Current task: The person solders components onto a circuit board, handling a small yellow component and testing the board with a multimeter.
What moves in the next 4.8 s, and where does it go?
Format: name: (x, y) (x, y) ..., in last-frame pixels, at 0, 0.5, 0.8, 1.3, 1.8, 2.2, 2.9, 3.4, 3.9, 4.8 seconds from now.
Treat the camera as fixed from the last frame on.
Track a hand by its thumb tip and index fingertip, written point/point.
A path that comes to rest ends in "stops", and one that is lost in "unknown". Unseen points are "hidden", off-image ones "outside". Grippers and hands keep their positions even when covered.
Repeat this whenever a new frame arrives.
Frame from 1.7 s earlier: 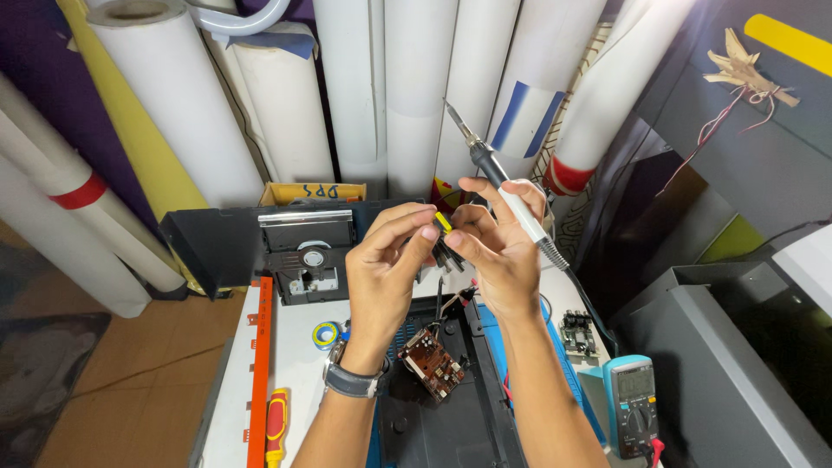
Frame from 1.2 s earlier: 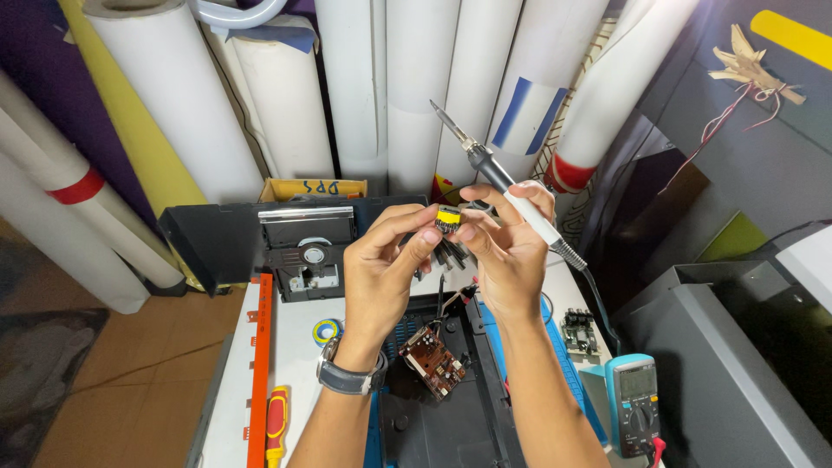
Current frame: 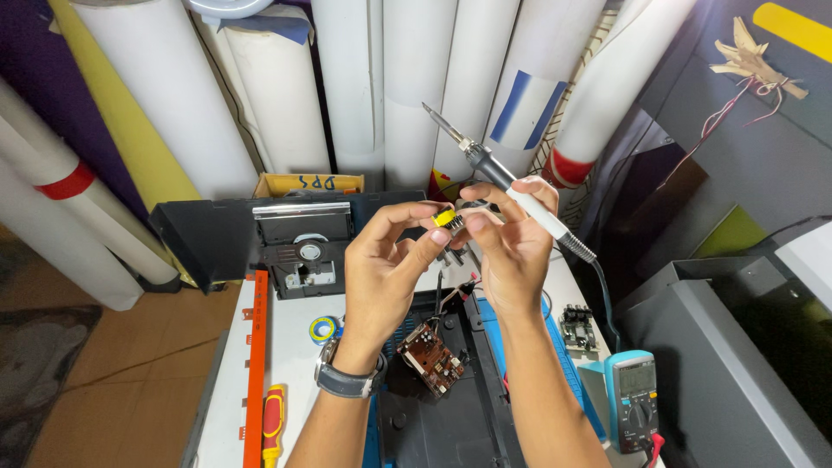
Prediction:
small yellow transformer component: (447, 220) (449, 230) (468, 237) (472, 241) (478, 244) (481, 245) (477, 241) (474, 269) (440, 321) (421, 329)
soldering iron: (508, 185) (579, 200) (533, 232) (541, 247) (526, 254) stops
red and black multimeter probes: hidden (529, 382) (529, 382) (529, 382) (529, 382) (529, 382) (529, 382) (529, 382) (522, 392) (514, 390)
left hand: (443, 235)/(435, 211) (448, 246)/(444, 219) (464, 250)/(458, 217) (468, 253)/(469, 228) (474, 252)/(475, 227) (475, 254)/(476, 231) (471, 252)/(473, 226) (468, 274)/(474, 254) (439, 319)/(444, 307) (416, 326)/(423, 313)
right hand: (478, 217)/(515, 181) (614, 207)/(590, 200) (553, 231)/(557, 240) (556, 245)/(593, 258) (542, 254)/(546, 251) (539, 256)/(546, 258) (539, 261)/(545, 262) (491, 301)/(505, 298) (499, 330)/(511, 320) (496, 371)/(506, 352)

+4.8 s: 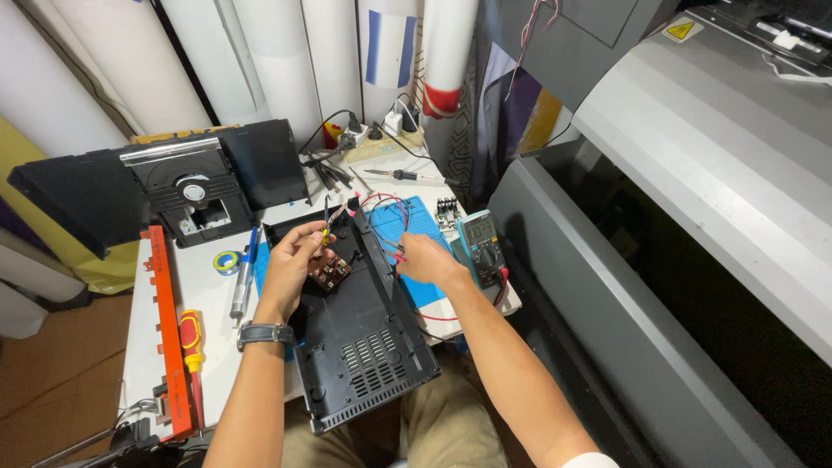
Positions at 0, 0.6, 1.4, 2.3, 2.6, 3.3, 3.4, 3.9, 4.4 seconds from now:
small yellow transformer component: (325, 238) (330, 237) (316, 204) (282, 208) (288, 217) (297, 221) (298, 221) (297, 210) (299, 208)
red and black multimeter probes: (399, 257) (366, 216) (328, 162) (308, 176) stops
left hand: (318, 234)/(325, 226) (322, 235)/(335, 230) (312, 208)/(322, 199) (279, 214)/(282, 194) (293, 217)/(295, 207) (298, 222)/(300, 217) (298, 222)/(300, 217) (293, 217)/(301, 194) (293, 214)/(300, 196)
right hand: (402, 267)/(408, 252) (368, 215)/(369, 209) (330, 190)/(343, 178) (336, 192)/(329, 183) (335, 195)/(328, 183) (329, 202)/(320, 188) (329, 203)/(320, 187) (340, 193)/(336, 181) (339, 192)/(335, 183)

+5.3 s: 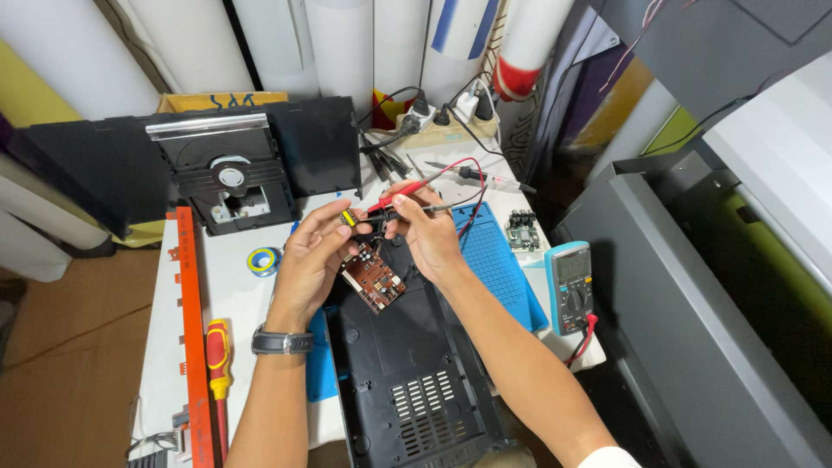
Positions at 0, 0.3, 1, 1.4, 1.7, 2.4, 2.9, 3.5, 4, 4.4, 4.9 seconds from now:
small yellow transformer component: (348, 218) (367, 234) hidden hidden hidden hidden hidden hidden hidden hidden hidden
red and black multimeter probes: (400, 203) (417, 199) (445, 214) (453, 200) (460, 206) (463, 205) (464, 208) (460, 211) (466, 206) (443, 200) (397, 198)
left hand: (345, 230)/(348, 203) (357, 225)/(368, 221) (430, 240)/(434, 260) (442, 228)/(447, 246) (452, 229)/(457, 247) (455, 228)/(460, 248) (456, 231)/(460, 251) (453, 232)/(459, 251) (457, 229)/(461, 249) (422, 234)/(425, 251) (359, 214)/(366, 220)
right hand: (400, 199)/(395, 191) (420, 185)/(407, 181) (454, 209)/(440, 210) (550, 212)/(559, 173) (539, 267)/(536, 224) (547, 266)/(532, 242) (551, 266)/(534, 242) (551, 266)/(537, 242) (566, 234)/(570, 209) (452, 212)/(446, 208) (384, 198)/(370, 192)

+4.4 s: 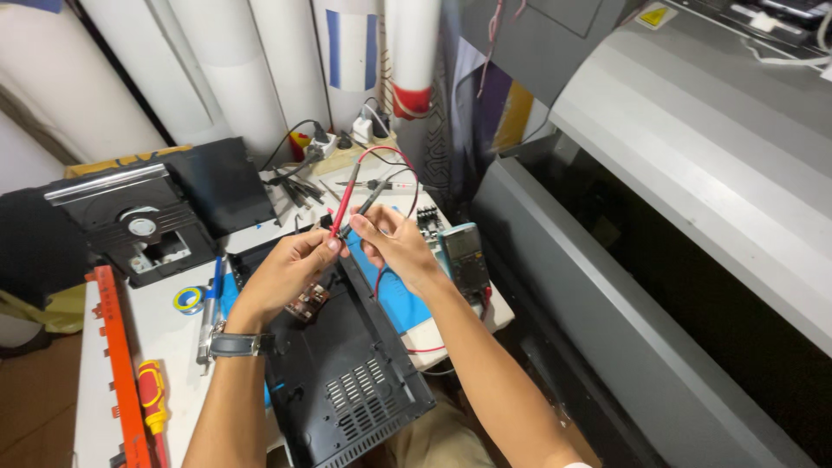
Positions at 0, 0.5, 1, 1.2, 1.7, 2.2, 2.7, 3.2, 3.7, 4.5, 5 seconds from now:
red and black multimeter probes: (350, 211) (315, 218) (314, 219) (307, 223) stops
left hand: (337, 244)/(344, 259) (282, 239)/(292, 244) (266, 236)/(281, 238) (268, 240)/(274, 233) (269, 244)/(279, 241) (273, 250)/(277, 223) stops
right hand: (358, 219)/(357, 218) (302, 220)/(290, 217) (311, 217)/(302, 214) (307, 220)/(298, 215) (303, 220)/(294, 213) (311, 216)/(304, 205) (313, 219)/(303, 203) (311, 220)/(302, 207) (315, 217)/(309, 205) (311, 219)/(306, 210) (309, 218)/(304, 215)

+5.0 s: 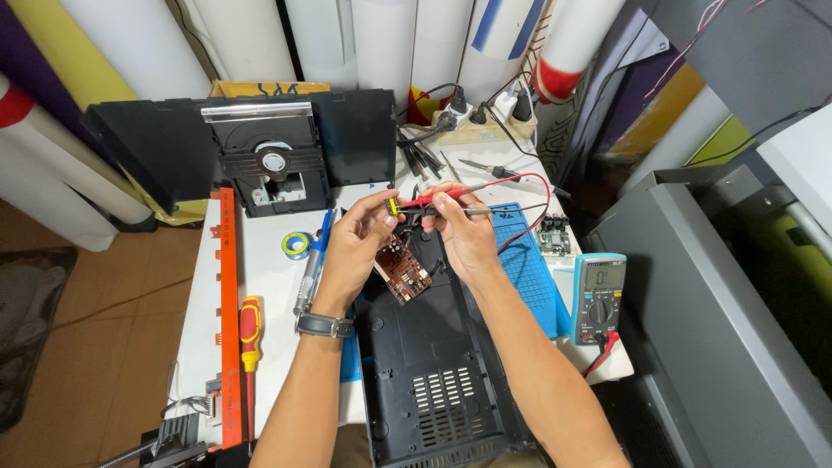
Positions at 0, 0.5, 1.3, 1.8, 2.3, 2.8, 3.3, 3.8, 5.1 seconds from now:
left hand: (395, 218)/(396, 193) (391, 217)/(378, 201) (394, 221)/(383, 204) (392, 220)/(376, 210) (397, 224)/(379, 213) (399, 228)/(383, 215) (394, 221)/(378, 209) (397, 224)/(381, 210) (396, 224)/(380, 203)

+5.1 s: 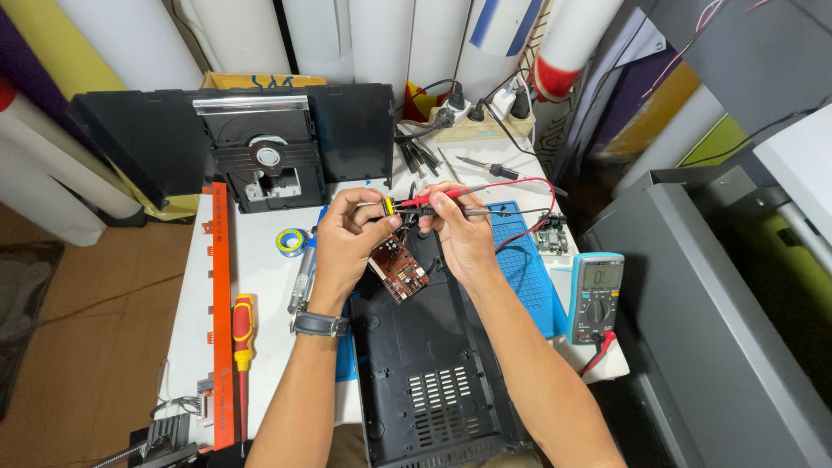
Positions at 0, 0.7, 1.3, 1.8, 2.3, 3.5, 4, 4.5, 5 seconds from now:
left hand: (394, 220)/(378, 199) (390, 215)/(367, 193) (388, 213)/(384, 199) (389, 214)/(385, 198) (388, 211)/(388, 182) (393, 218)/(390, 193) (389, 214)/(386, 189) stops

